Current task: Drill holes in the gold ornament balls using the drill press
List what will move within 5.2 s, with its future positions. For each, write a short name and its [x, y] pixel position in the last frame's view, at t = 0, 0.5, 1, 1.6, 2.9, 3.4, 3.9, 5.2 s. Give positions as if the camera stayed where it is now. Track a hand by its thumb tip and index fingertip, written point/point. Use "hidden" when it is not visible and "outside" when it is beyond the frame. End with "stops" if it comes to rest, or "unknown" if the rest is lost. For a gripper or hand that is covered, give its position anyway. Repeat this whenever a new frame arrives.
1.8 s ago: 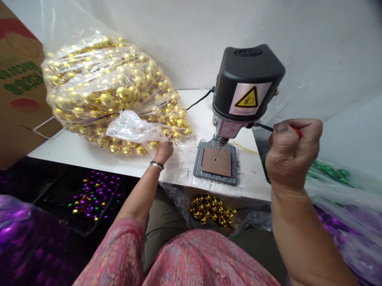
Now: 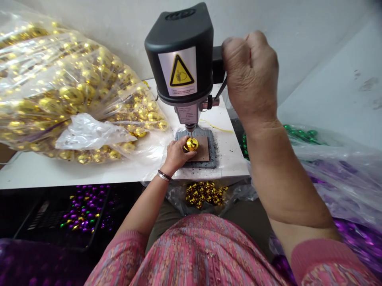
drill press lever with red handle: [226, 82] [230, 96] [230, 104] [226, 124] [226, 105] [228, 99] [227, 75] [223, 80]
gold ornament ball: [192, 145] [194, 145] [195, 144] [195, 143] [195, 194] hidden hidden hidden
left hand: [194, 152]/[190, 138] [195, 152]/[192, 137] [196, 152]/[194, 137] [196, 152]/[193, 137] [174, 166]/[178, 159] [167, 129]/[163, 126] [167, 131]/[164, 129] [191, 147]/[186, 135]
right hand: [226, 35]/[242, 60] [225, 84]/[236, 92] [227, 99]/[234, 105] [223, 125]/[224, 127] [230, 92]/[232, 105] [228, 85]/[232, 101] [233, 28]/[234, 59] [227, 26]/[235, 49]

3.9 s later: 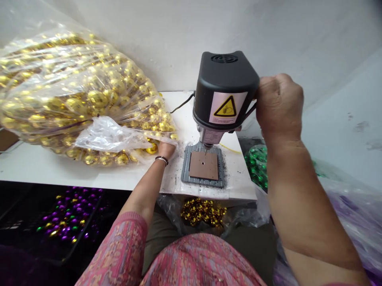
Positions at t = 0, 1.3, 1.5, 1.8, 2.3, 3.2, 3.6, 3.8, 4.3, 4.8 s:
drill press lever with red handle: [254, 106] [250, 110] [250, 110] [250, 109] [251, 110] [249, 150] [248, 151] [246, 152] [256, 119] [255, 121]
gold ornament ball: hidden [199, 158] [200, 157] [205, 159] [205, 159] [206, 160] [206, 159] [206, 160] [215, 205] hidden
left hand: [177, 142]/[174, 140] [201, 163]/[197, 149] [201, 163]/[198, 149] [203, 167]/[204, 151] [208, 164]/[203, 151] [207, 165]/[203, 152] [208, 166]/[204, 152] [208, 166]/[204, 152] [204, 190]/[201, 168] [160, 153]/[154, 148]
right hand: [266, 73]/[263, 96] [261, 70]/[268, 89] [261, 68]/[269, 88] [261, 69]/[269, 89] [261, 73]/[269, 90] [247, 149]/[248, 152] [245, 155]/[244, 157] [248, 154]/[246, 155] [269, 95]/[267, 110] [271, 93]/[263, 111]

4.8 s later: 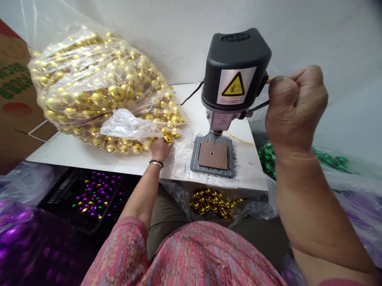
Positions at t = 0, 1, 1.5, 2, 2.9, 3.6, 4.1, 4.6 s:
drill press lever with red handle: [267, 103] [263, 92] [265, 92] [264, 127] [254, 142] [266, 101] [267, 101] [265, 90]
gold ornament ball: [168, 138] [209, 146] [214, 149] [214, 150] [215, 150] [220, 209] hidden hidden
gold ornament ball: hidden [167, 139] [167, 139] [167, 139] [167, 139] [167, 139] [172, 140] [201, 150]
left hand: [170, 143]/[165, 139] [212, 151]/[207, 140] [216, 157]/[213, 140] [216, 158]/[214, 141] [216, 158]/[214, 142] [188, 155]/[189, 146] [175, 147]/[172, 136] [202, 149]/[202, 146]
right hand: [285, 69]/[276, 92] [280, 43]/[283, 67] [279, 49]/[286, 68] [257, 125]/[262, 130] [253, 143]/[252, 143] [282, 66]/[277, 88] [285, 64]/[277, 87] [278, 51]/[271, 72]

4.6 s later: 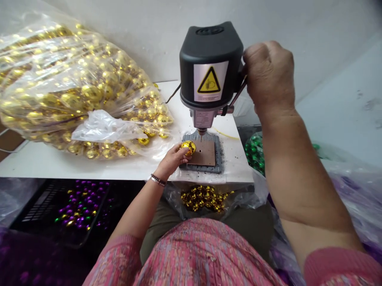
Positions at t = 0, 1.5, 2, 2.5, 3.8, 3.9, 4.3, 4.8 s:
drill press lever with red handle: [242, 86] hidden [245, 84] [242, 87] [242, 88] [243, 87] [247, 108] [241, 127]
gold ornament ball: hidden hidden [164, 133] [179, 151] [201, 146] stops

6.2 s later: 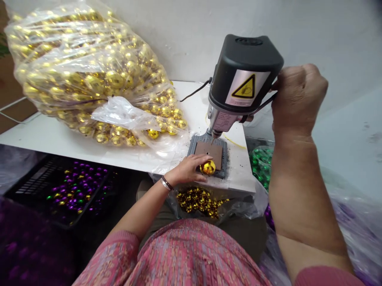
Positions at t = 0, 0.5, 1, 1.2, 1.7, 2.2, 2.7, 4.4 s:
drill press lever with red handle: [270, 98] [271, 99] [268, 98] [267, 98] [265, 99] [267, 99] [266, 131] hidden
gold ornament ball: hidden [174, 129] [184, 151] [191, 150] [203, 148] [209, 149] [209, 150] [211, 186]
left hand: [205, 177]/[211, 158] [175, 133]/[174, 123] [183, 153]/[181, 144] [194, 152]/[192, 146] [206, 155]/[204, 143] [209, 157]/[211, 142] [210, 158]/[211, 141] [180, 149]/[183, 143]

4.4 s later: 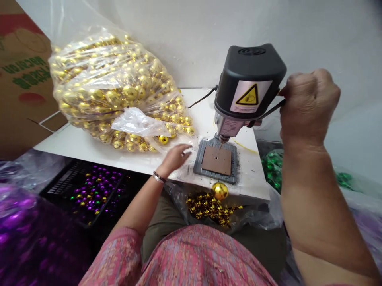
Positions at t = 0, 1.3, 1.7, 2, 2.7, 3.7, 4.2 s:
drill press lever with red handle: hidden [273, 103] [274, 102] [278, 103] [268, 141] [277, 102] hidden
gold ornament ball: hidden [212, 151] [218, 153] [217, 153] [218, 153] [220, 188] hidden
gold ornament ball: [164, 140] [164, 140] [164, 140] [164, 140] [164, 140] [164, 140] [174, 140]
left hand: [189, 154]/[191, 148] [215, 156]/[212, 145] [218, 161]/[217, 146] [219, 161]/[217, 145] [220, 162]/[218, 146] [214, 187]/[219, 162] [177, 145]/[173, 140]

